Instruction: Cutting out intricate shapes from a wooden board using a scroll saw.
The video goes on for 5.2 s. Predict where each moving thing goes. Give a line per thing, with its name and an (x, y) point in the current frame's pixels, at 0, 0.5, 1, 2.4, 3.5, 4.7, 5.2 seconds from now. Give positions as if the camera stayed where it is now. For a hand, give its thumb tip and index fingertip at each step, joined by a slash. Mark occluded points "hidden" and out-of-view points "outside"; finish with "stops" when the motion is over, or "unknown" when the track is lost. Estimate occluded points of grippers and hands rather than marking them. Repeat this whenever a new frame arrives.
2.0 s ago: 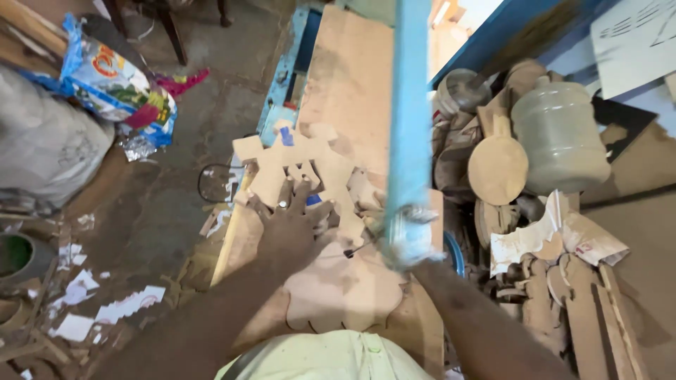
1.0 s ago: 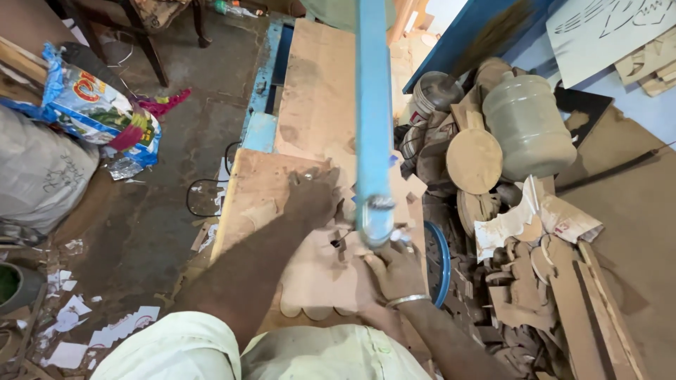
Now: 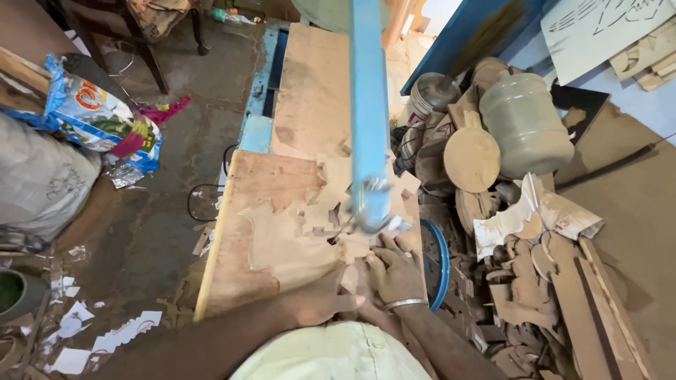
intricately cut wooden board with blue tape: (336, 220) (334, 219) (335, 220) (341, 226) (344, 235) (344, 224) (340, 220)
left hand: (361, 304)/(353, 269) (321, 266)/(321, 267) (316, 215)/(307, 187) (321, 210)/(317, 183) (322, 219)/(321, 190) (318, 205)/(312, 173) (325, 247)/(325, 229)
right hand: (370, 259)/(374, 250) (366, 256)/(378, 228) (360, 248)/(366, 227) (361, 253)/(361, 226) (360, 267)/(369, 251) (370, 261)/(375, 243) (368, 256)/(368, 241)

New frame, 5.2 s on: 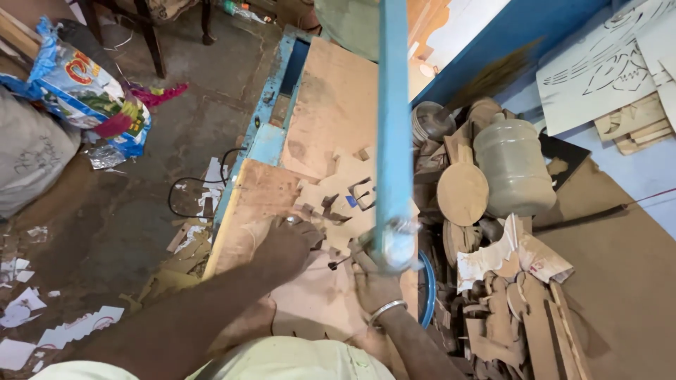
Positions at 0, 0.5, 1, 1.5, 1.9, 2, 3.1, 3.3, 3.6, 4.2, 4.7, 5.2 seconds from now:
intricately cut wooden board with blue tape: (333, 232) (332, 232) (328, 233) (328, 231) (328, 231) (327, 231) (327, 239) (327, 241) (328, 244) (331, 249) (330, 253) (329, 256)
left hand: (318, 257)/(319, 240) (308, 247)/(312, 237) (302, 251)/(307, 237) (300, 254)/(300, 248) (303, 256)/(296, 247) (305, 251)/(291, 236) (314, 263)/(306, 252) (313, 262)/(302, 258) (327, 232)/(319, 208) (334, 234)/(330, 204) stops
right hand: (356, 270)/(357, 255) (376, 273)/(375, 256) (381, 271)/(379, 262) (376, 269)/(372, 256) (371, 266)/(372, 248) (373, 266)/(372, 251) (366, 246)/(377, 230) (367, 243)/(379, 230) (362, 245)/(369, 237) (370, 249)/(361, 254) (372, 265)/(365, 265) (373, 263)/(367, 260)

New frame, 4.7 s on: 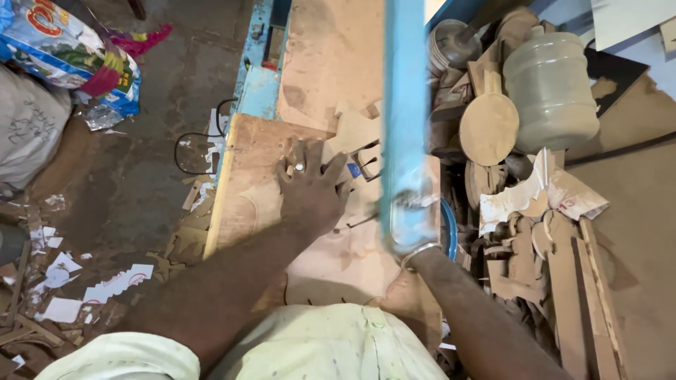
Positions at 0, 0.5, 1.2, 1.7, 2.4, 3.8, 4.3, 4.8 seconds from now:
right hand: (390, 215)/(383, 215) (391, 213)/(384, 209) (429, 195)/(399, 196) (425, 199)/(397, 200) (438, 244)/(410, 240) (425, 260)/(405, 245) (421, 265)/(405, 245) (421, 269)/(410, 246)

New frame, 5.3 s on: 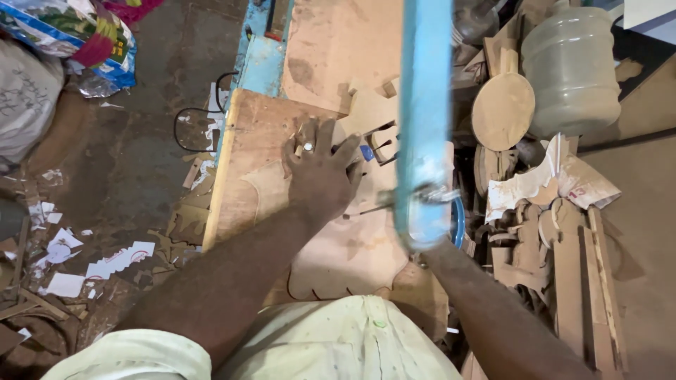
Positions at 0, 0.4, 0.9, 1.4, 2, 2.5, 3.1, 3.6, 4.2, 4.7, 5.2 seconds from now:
right hand: (423, 246)/(417, 218) (421, 251)/(417, 219) (417, 257)/(420, 219) (410, 260)/(418, 218) (403, 261)/(416, 215) (398, 263)/(415, 213) (389, 212)/(412, 158) (386, 209)/(417, 148) (381, 211)/(398, 174) (398, 219)/(410, 195) (383, 214)/(392, 195)

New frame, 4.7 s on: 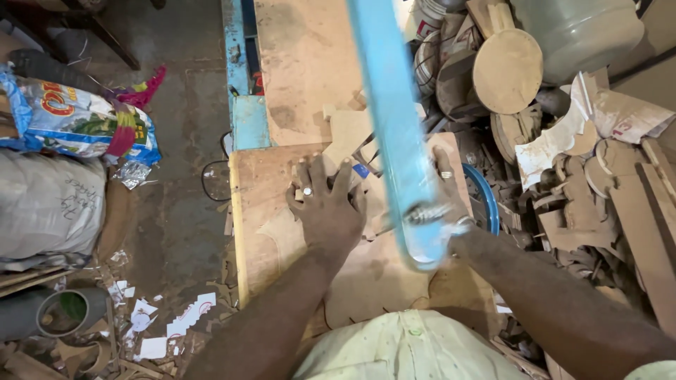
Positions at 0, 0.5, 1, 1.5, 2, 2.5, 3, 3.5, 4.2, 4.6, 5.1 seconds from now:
intricately cut wooden board with blue tape: (362, 207) (364, 205) (362, 205) (362, 205) (364, 203) (359, 201) (353, 195) (335, 213) (338, 225) stops
left hand: (360, 192)/(346, 163) (357, 190)/(346, 160) (352, 194)/(344, 162) (357, 193)/(344, 163) (358, 190)/(345, 160) (333, 191)/(330, 165) (316, 199)/(323, 168) (323, 245)/(305, 216) (363, 259)/(353, 194) (370, 257)/(364, 209) (362, 251)/(365, 208)
right hand: (415, 225)/(420, 199) (397, 226)/(400, 205) (392, 210)/(390, 172) (395, 212)/(394, 183) (396, 208)/(391, 190) (398, 191)/(392, 154) (395, 188)/(400, 140) (430, 231)/(435, 216) (409, 254)/(412, 223) (391, 261)/(391, 216) (380, 262)/(382, 209)

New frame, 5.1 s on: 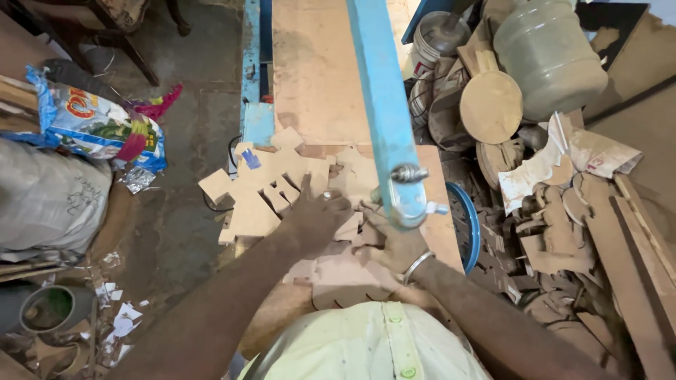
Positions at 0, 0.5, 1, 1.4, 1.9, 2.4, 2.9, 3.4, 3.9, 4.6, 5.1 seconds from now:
left hand: (342, 248)/(348, 209) (247, 197)/(208, 165) (248, 190)/(219, 200) (251, 193)/(227, 191) (346, 251)/(343, 198) (345, 245)/(341, 200) (347, 245)/(343, 199) (347, 245)/(344, 196) (347, 245)/(342, 198) stops

